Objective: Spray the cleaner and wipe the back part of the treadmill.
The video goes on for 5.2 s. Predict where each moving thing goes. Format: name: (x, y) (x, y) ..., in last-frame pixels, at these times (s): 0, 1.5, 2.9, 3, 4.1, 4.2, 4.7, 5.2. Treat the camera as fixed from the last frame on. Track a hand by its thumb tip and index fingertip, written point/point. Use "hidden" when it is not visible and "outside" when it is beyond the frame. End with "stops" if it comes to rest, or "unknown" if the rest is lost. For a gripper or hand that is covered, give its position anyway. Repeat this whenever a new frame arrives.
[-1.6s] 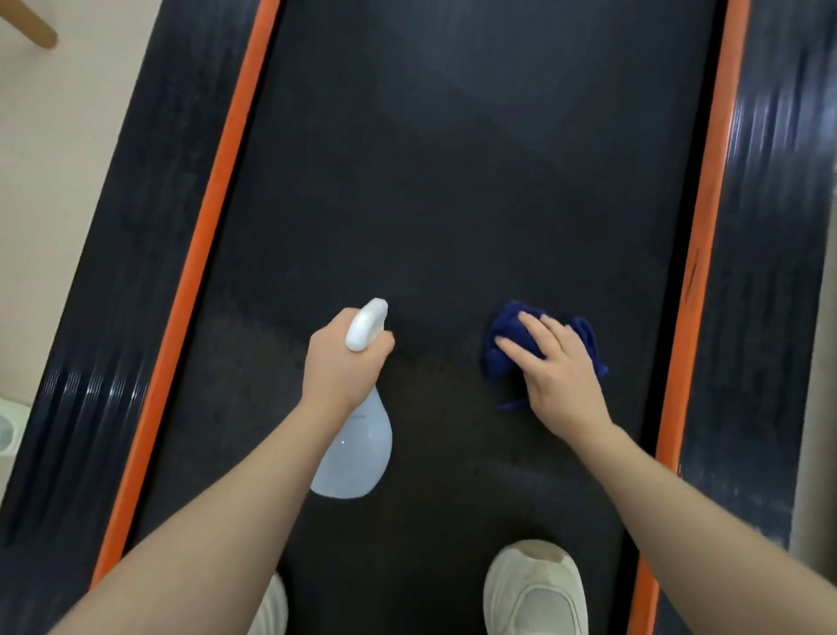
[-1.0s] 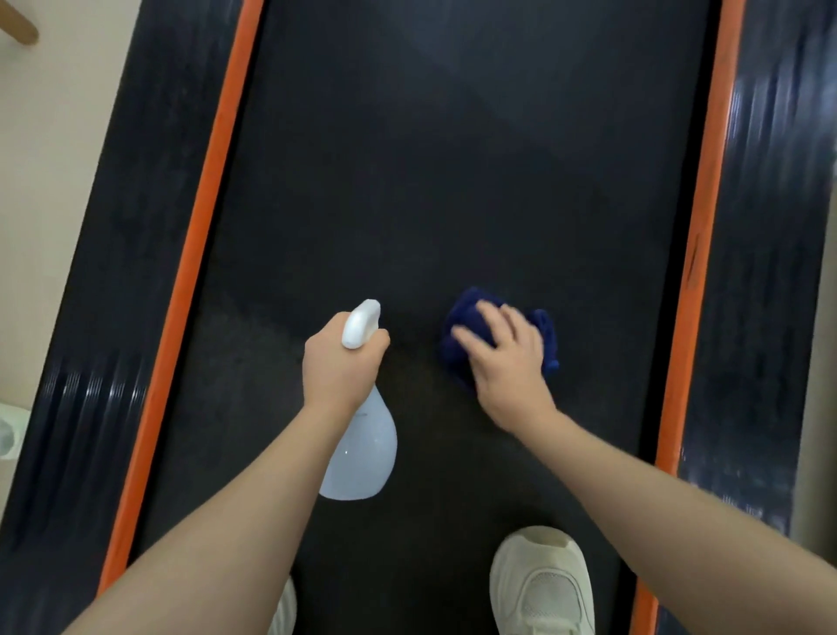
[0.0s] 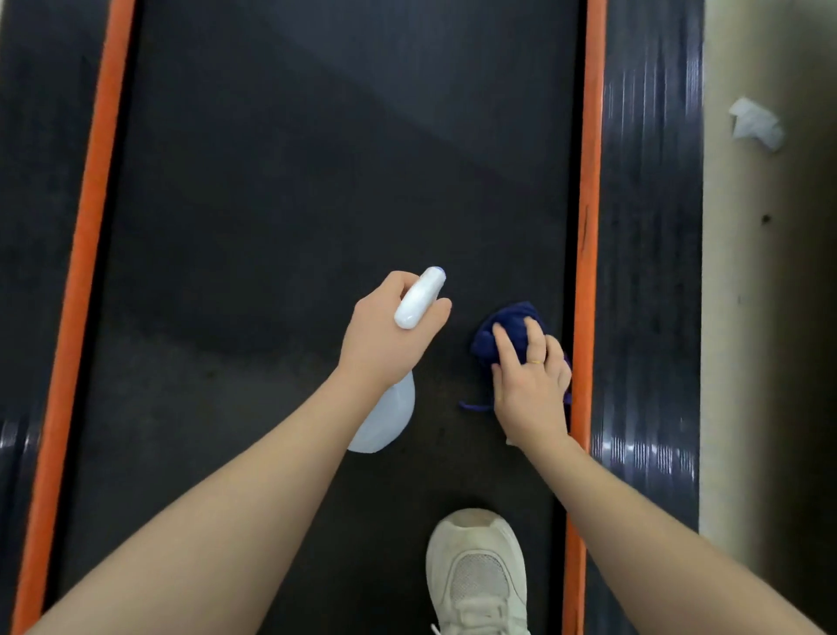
translucent spray bottle with white trigger head: (390, 390) (157, 520) (46, 552) (53, 551) (42, 549) (58, 546) (56, 549) (48, 551)
dark blue cleaning cloth: (515, 351) (297, 368) (158, 391) (145, 352) (162, 391) (161, 378) (161, 344) (179, 368)
left hand: (441, 296)/(429, 290) (160, 437)/(152, 417) (49, 470)/outside (67, 466)/outside (63, 470)/(86, 418) (86, 464)/(84, 413) (74, 468)/(66, 412) (65, 471)/(55, 414)
right hand: (495, 368)/(498, 334) (309, 370)/(267, 354) (175, 407)/(140, 390) (149, 359)/(117, 343) (163, 415)/(124, 379) (173, 396)/(122, 370) (161, 355)/(125, 328) (193, 380)/(155, 342)

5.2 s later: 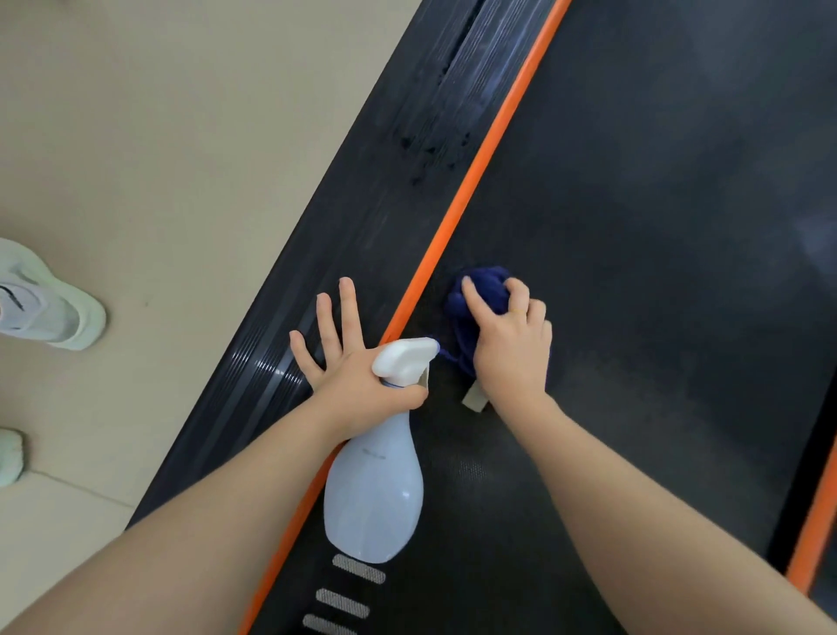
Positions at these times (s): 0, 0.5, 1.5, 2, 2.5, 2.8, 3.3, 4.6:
translucent spray bottle with white trigger head: (379, 458) (380, 457) (383, 455) (385, 457) (383, 456) (384, 457) (383, 455) (444, 510)
dark blue cleaning cloth: (484, 317) (481, 339) (498, 258) (499, 320) (497, 319) (483, 364) (487, 342) (611, 380)
left hand: (421, 385)/(389, 318) (426, 384)/(386, 315) (419, 385)/(384, 320) (421, 384)/(386, 315) (417, 383)/(382, 315) (419, 382)/(383, 314) (418, 380)/(381, 310) (506, 445)/(493, 423)
right hand: (490, 334)/(473, 283) (491, 352)/(467, 308) (474, 260)/(458, 242) (487, 313)/(467, 290) (490, 331)/(467, 295) (469, 380)/(438, 357) (468, 370)/(449, 326) (603, 406)/(612, 353)

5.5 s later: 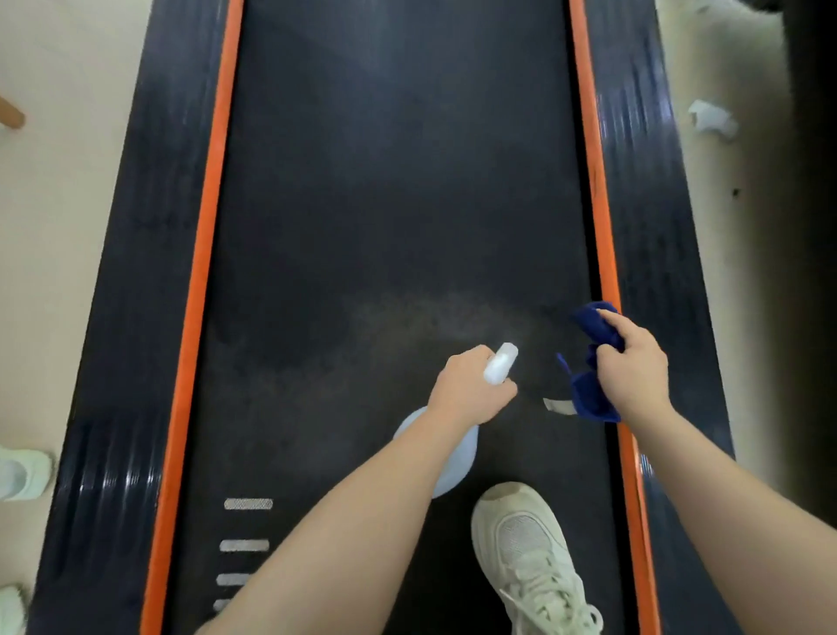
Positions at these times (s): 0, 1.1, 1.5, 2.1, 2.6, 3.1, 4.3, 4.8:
translucent spray bottle with white trigger head: (458, 443) (316, 416) (325, 412) (355, 370) (377, 377) (380, 390) (415, 385) (380, 392)
dark blue cleaning cloth: (598, 361) (382, 318) (390, 290) (454, 299) (483, 303) (507, 350) (478, 345) (469, 354)
left hand: (504, 381)/(494, 378) (309, 349)/(303, 335) (322, 352)/(320, 343) (355, 309)/(352, 298) (392, 317)/(391, 294) (399, 326)/(394, 300) (434, 329)/(437, 310) (385, 333)/(386, 318)
right hand: (609, 354)/(591, 311) (361, 341)/(336, 308) (379, 312)/(355, 291) (456, 308)/(426, 301) (466, 327)/(444, 303) (497, 378)/(469, 356) (447, 367)/(436, 328) (459, 355)/(446, 332)

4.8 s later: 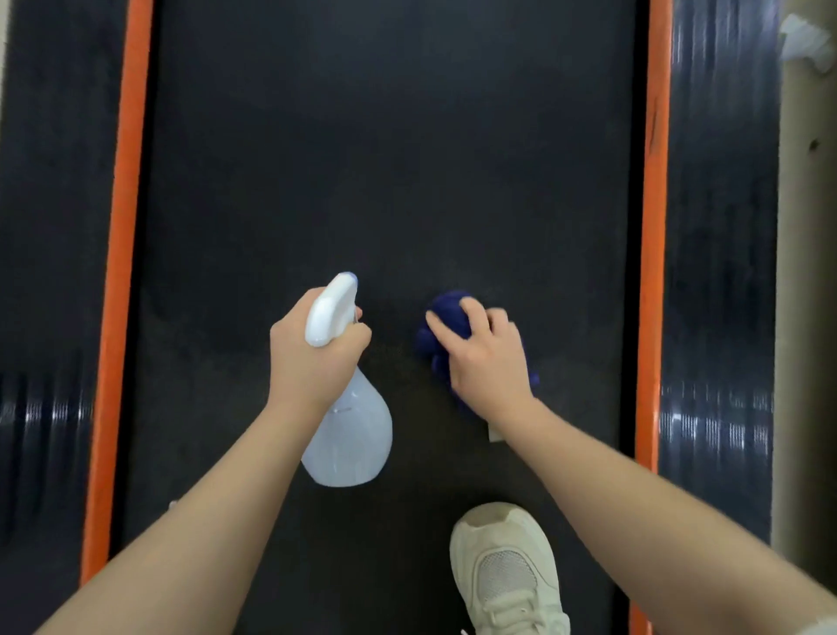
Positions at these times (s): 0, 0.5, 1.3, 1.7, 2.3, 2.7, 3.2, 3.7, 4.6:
translucent spray bottle with white trigger head: (345, 403) (366, 400) (353, 402) (370, 421) (416, 399) (375, 419) (254, 480) (128, 499) (26, 535)
dark blue cleaning cloth: (464, 347) (478, 300) (448, 334) (489, 351) (576, 318) (449, 327) (388, 337) (272, 332) (165, 367)
left hand: (355, 327)/(357, 306) (386, 320)/(387, 300) (369, 330)/(375, 302) (404, 341)/(404, 307) (454, 324)/(460, 301) (400, 352)/(407, 323) (271, 404)/(272, 375) (146, 418)/(140, 383) (3, 462)/(14, 408)
right hand: (451, 348)/(438, 316) (472, 308)/(459, 271) (444, 341)/(415, 320) (486, 363)/(451, 345) (577, 335)/(578, 284) (427, 363)/(408, 322) (370, 368)/(338, 339) (247, 372)/(212, 345) (151, 336)/(127, 315)

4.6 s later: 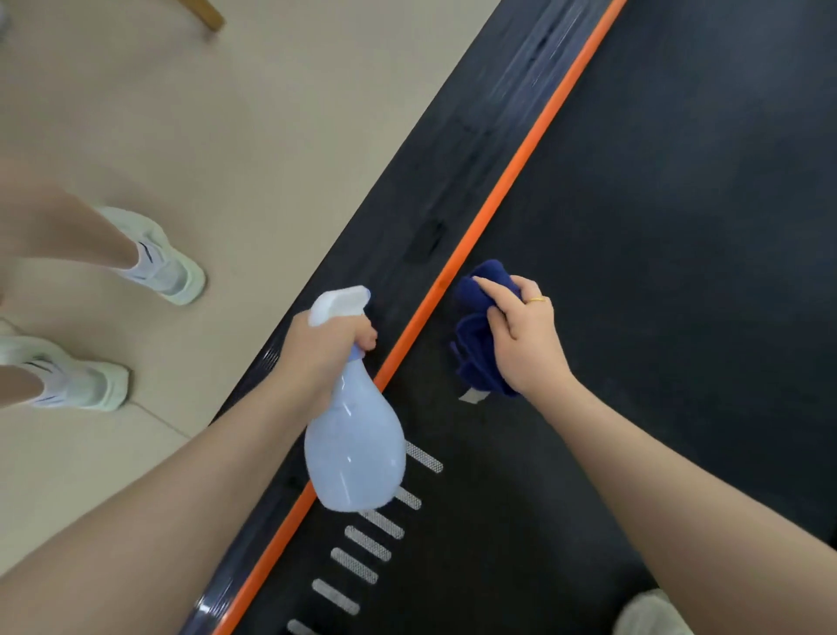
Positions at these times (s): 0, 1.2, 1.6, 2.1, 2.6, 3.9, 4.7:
translucent spray bottle with white trigger head: (351, 410) (262, 409) (256, 427) (377, 474) (441, 533) (357, 497) (363, 485)
dark blue cleaning cloth: (484, 330) (405, 234) (377, 381) (660, 524) (693, 557) (467, 323) (489, 308)
left hand: (373, 342)/(379, 302) (259, 343)/(274, 301) (262, 363)/(280, 318) (418, 424)/(423, 401) (530, 495)/(518, 463) (397, 420)/(381, 364) (403, 422)/(361, 317)
right hand: (496, 301)/(477, 274) (394, 239)/(369, 216) (371, 445)/(323, 431) (658, 487)/(624, 462) (700, 516)/(662, 501) (475, 328)/(464, 303) (469, 302)/(467, 278)

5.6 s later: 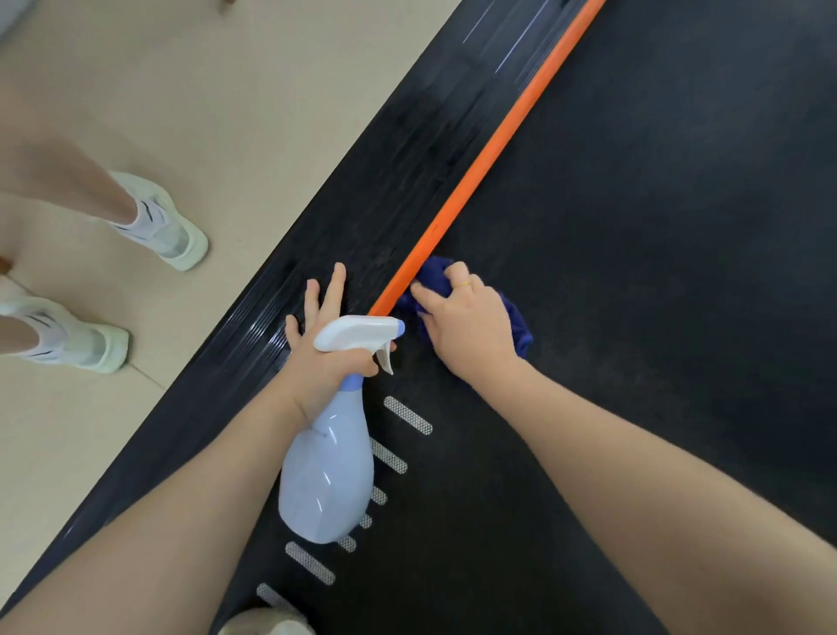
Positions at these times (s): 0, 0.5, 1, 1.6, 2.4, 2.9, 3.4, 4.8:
translucent spray bottle with white trigger head: (336, 435) (335, 436) (336, 434) (336, 435) (340, 434) (353, 452) (391, 482) (506, 434)
dark blue cleaning cloth: (460, 305) (449, 330) (480, 275) (491, 321) (499, 349) (517, 353) (552, 391) (555, 394)
left hand: (369, 367)/(348, 264) (369, 366)/(347, 263) (374, 365)/(345, 264) (375, 369)/(345, 262) (376, 363)/(341, 262) (403, 374)/(387, 299) (465, 412)/(463, 391) (556, 346)/(546, 329)
right hand: (425, 308)/(420, 288) (436, 331)/(420, 306) (474, 253)/(467, 225) (481, 311)/(465, 289) (483, 330)/(474, 306) (504, 352)/(511, 316) (535, 375)/(519, 336) (506, 416)/(513, 372)

